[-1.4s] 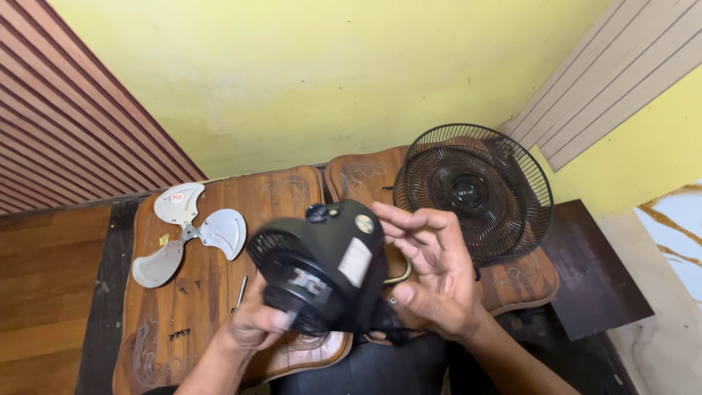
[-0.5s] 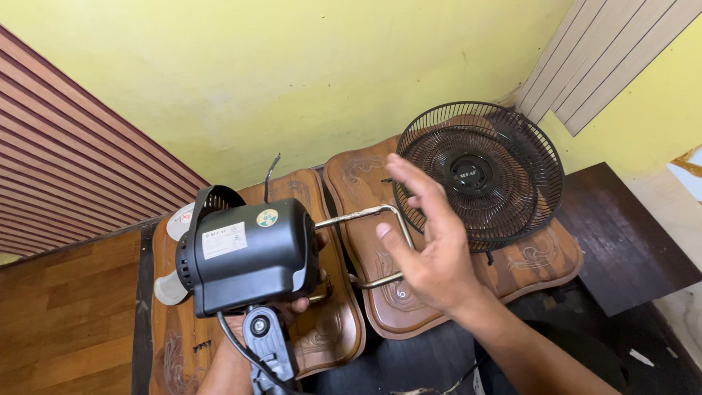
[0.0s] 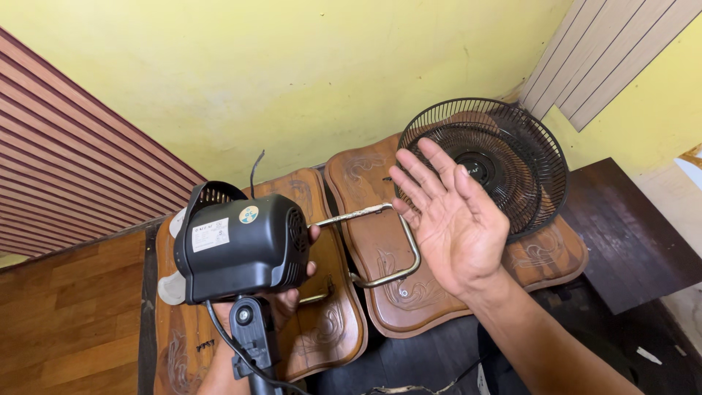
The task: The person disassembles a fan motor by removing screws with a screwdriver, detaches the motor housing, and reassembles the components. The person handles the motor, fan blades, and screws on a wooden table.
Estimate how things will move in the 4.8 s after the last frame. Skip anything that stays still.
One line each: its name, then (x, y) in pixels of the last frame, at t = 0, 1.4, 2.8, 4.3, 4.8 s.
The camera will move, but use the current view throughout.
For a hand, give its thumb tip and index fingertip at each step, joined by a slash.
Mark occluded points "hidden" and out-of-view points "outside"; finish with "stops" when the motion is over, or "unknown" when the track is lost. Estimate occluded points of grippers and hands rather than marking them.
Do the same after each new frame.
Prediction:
black fan motor housing: (241, 250) (283, 227) (268, 214) (234, 203) (279, 201)
left hand: (212, 252)/(282, 213) (227, 250)/(277, 219) (247, 233)/(259, 209) (225, 217)/(236, 195) (271, 228)/(248, 180)
right hand: (465, 168)/(421, 142) (345, 269)/(332, 230) (346, 267)/(344, 265) (335, 293)/(356, 257) (384, 228)/(386, 185)

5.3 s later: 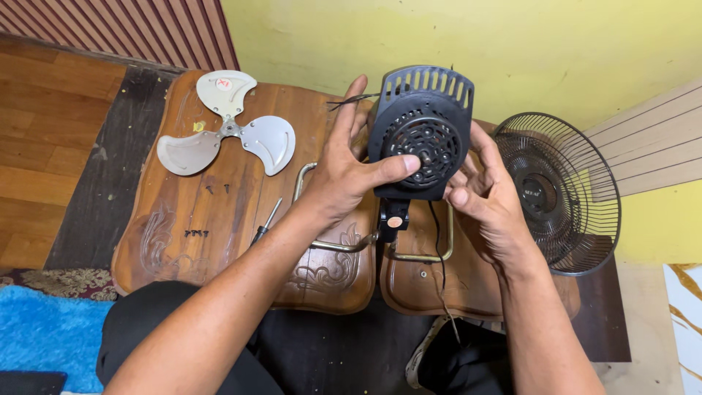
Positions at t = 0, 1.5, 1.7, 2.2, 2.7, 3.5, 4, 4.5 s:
black fan motor housing: (421, 137) (441, 154) (440, 154) (452, 153) (446, 153) (449, 167) (451, 169) (455, 171)
left hand: (413, 163)/(362, 75) (417, 195)/(380, 106) (409, 198)/(379, 106) (408, 150)/(383, 112) (346, 246)/(342, 239) (354, 244)/(371, 230) stops
right hand: (453, 192)/(462, 120) (483, 185)/(462, 167) (486, 188)/(466, 168) (479, 189)/(461, 157) (473, 191)/(456, 149) (477, 193)/(456, 166) (491, 189)/(470, 161) (496, 187)/(475, 159)

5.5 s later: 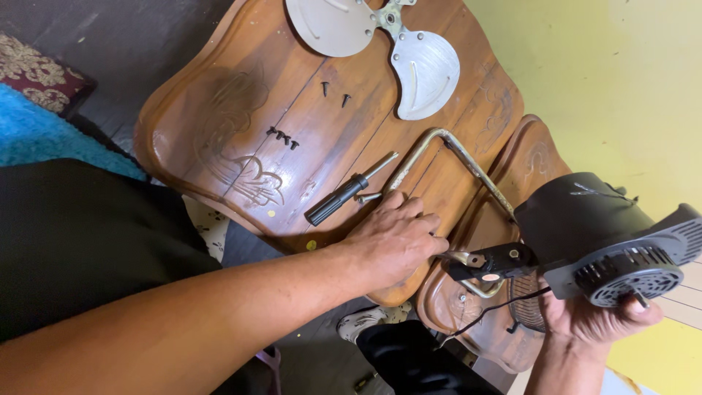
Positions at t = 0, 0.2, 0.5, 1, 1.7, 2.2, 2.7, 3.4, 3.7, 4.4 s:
black fan motor housing: (598, 241) (596, 235) (605, 244) (604, 249) (601, 251) (587, 262) (576, 258) (561, 258) (576, 265) (590, 254)
left hand: (411, 251)/(437, 251) (409, 253)/(438, 250) (409, 254)/(439, 249) (412, 255)/(438, 251) (422, 262)/(440, 247) (461, 291)/(460, 247) (460, 290)/(455, 255) (451, 288)/(451, 249) (434, 286)/(441, 255) (409, 264)/(415, 240)
right hand: (638, 298)/(615, 247) (640, 295)/(608, 238) (639, 306)/(621, 256) (627, 312)/(619, 260) (611, 313)/(605, 268) (585, 324)/(586, 273) (587, 308)/(577, 269) (561, 305)/(552, 255) (602, 311)/(582, 236) (611, 323)/(566, 216)

